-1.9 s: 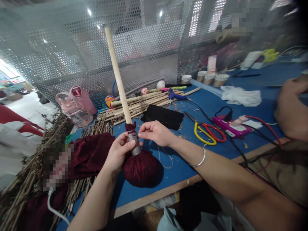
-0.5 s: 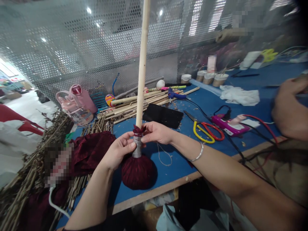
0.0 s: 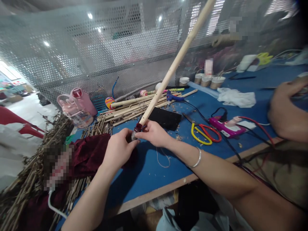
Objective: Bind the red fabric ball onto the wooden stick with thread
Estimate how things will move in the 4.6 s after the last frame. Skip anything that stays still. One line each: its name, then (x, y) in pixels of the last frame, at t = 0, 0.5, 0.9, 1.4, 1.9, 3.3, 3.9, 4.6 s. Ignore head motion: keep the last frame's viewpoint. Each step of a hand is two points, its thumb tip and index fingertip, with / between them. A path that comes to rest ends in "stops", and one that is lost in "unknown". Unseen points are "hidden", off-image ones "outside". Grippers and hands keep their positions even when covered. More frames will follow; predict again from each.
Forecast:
wooden stick with red fabric ball: (141, 126) (139, 127) (130, 128) (130, 126) (130, 126) (132, 128) (129, 128) (129, 127)
left hand: (141, 141)/(136, 138) (142, 143)/(139, 136) (137, 140)/(132, 135) (136, 139)/(131, 135) (135, 140)/(130, 135) (138, 139)/(141, 136) (135, 139)/(137, 139) (135, 139)/(137, 138)
right hand: (134, 136)/(137, 130) (135, 135)/(135, 131) (133, 133)/(134, 131) (136, 137)/(135, 140) (137, 137)/(138, 139) (136, 135)/(134, 131) (138, 136)/(138, 139) (138, 135)/(138, 137)

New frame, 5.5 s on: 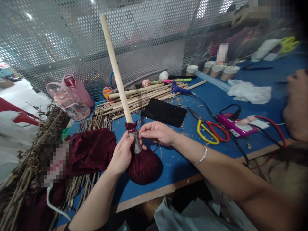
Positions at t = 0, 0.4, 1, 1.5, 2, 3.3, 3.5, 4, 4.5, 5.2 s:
wooden stick with red fabric ball: (130, 126) (131, 126) (134, 128) (139, 127) (137, 129) (132, 126) (133, 125) (134, 127) (133, 118) (137, 116)
thin grey thread: (139, 133) (140, 133) (141, 137) (139, 137) (136, 140) (132, 141) (133, 139) (139, 137) (140, 130) (144, 128)
left hand: (133, 135)/(139, 136) (135, 137)/(140, 139) (145, 145)/(133, 129) (142, 147)/(135, 132) (142, 145)/(139, 129) (129, 136)/(138, 132) (132, 142)/(137, 129) (141, 146)/(135, 135) (144, 135)/(143, 130) (145, 134)/(142, 126)
right hand: (141, 135)/(140, 138) (140, 135)/(142, 136) (142, 139)/(136, 137) (138, 140)/(133, 135) (136, 142)/(133, 134) (130, 143)/(141, 143) (131, 141)/(141, 143) (139, 137)/(145, 140) (141, 130)/(142, 131) (144, 130)/(144, 132)

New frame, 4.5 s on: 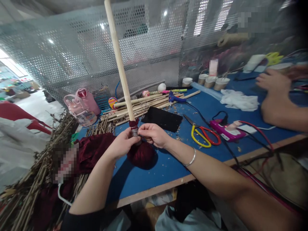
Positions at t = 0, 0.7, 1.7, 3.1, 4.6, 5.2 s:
left hand: (142, 137)/(141, 133) (142, 135)/(141, 130) (142, 135)/(136, 133) (140, 136)/(135, 133) (137, 137)/(136, 134) (133, 136)/(136, 135)
right hand: (139, 131)/(140, 133) (142, 132)/(142, 134) (144, 135)/(145, 138) (140, 129)/(140, 130) (138, 135)/(138, 136) (138, 134)/(137, 136)

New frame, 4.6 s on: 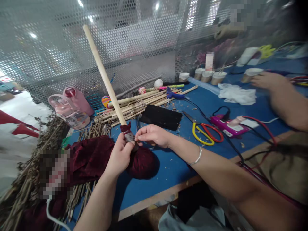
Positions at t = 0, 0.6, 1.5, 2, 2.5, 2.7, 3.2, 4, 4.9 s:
wooden stick with red fabric ball: (125, 128) (127, 128) (127, 129) (127, 130) (128, 130) (130, 131) (134, 126) (133, 130) (130, 124)
left hand: (136, 141)/(134, 137) (132, 140)/(135, 138) (131, 137)/(135, 139) (133, 139)/(135, 140) (142, 142)/(137, 136) (144, 145)/(137, 129) (141, 145)/(130, 132) (137, 145)/(136, 137) (140, 137)/(139, 137)
right hand: (138, 138)/(137, 139) (138, 137)/(137, 139) (137, 137)/(137, 140) (137, 138)/(137, 141) (136, 136)/(137, 138) (138, 140)/(133, 138) (136, 138)/(133, 134) (136, 137)/(138, 137) (138, 137)/(139, 138)

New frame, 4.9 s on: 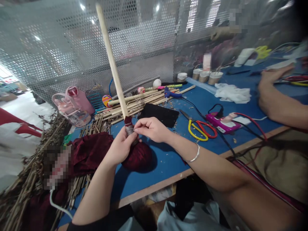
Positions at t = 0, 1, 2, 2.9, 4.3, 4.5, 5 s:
wooden stick with red fabric ball: (127, 119) (128, 126) (131, 131) (130, 127) (130, 125) (129, 125) (133, 128)
thin grey thread: (134, 130) (135, 131) (137, 138) (134, 135) (135, 134) (136, 133) (138, 137)
left hand: (136, 131)/(136, 132) (136, 139)/(137, 139) (142, 152)/(140, 150) (132, 143)/(127, 132) (135, 135)/(139, 135) (134, 136)/(138, 135) (135, 140)/(135, 127)
right hand: (135, 131)/(136, 132) (135, 132)/(137, 133) (137, 141)/(131, 137) (133, 137)/(136, 135) (135, 134)/(137, 137) (136, 134)/(138, 137) (138, 139)/(134, 140)

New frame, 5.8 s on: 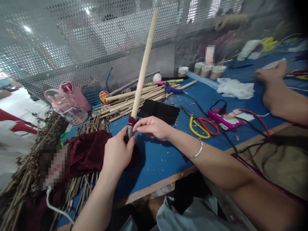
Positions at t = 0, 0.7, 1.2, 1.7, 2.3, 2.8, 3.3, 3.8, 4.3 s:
wooden stick with red fabric ball: (132, 120) (130, 120) (136, 124) (140, 118) (127, 122) (129, 120) (133, 119) (126, 119) (124, 119)
thin grey thread: (133, 130) (134, 130) (139, 134) (136, 126) (137, 127) (136, 129) stops
left hand: (134, 136)/(131, 127) (132, 137)/(130, 128) (138, 141)/(131, 134) (141, 133)/(135, 125) (135, 135)/(129, 131) (136, 136)/(133, 130) (133, 134)/(132, 128) (135, 136)/(127, 130) (134, 135)/(127, 130)
right hand: (137, 130)/(135, 132) (136, 131)/(133, 132) (139, 135)/(130, 128) (134, 128)/(134, 120) (138, 128)/(141, 130) (136, 130)/(139, 129) (135, 130)/(136, 125) (136, 130)/(137, 131) (136, 128)/(136, 129)

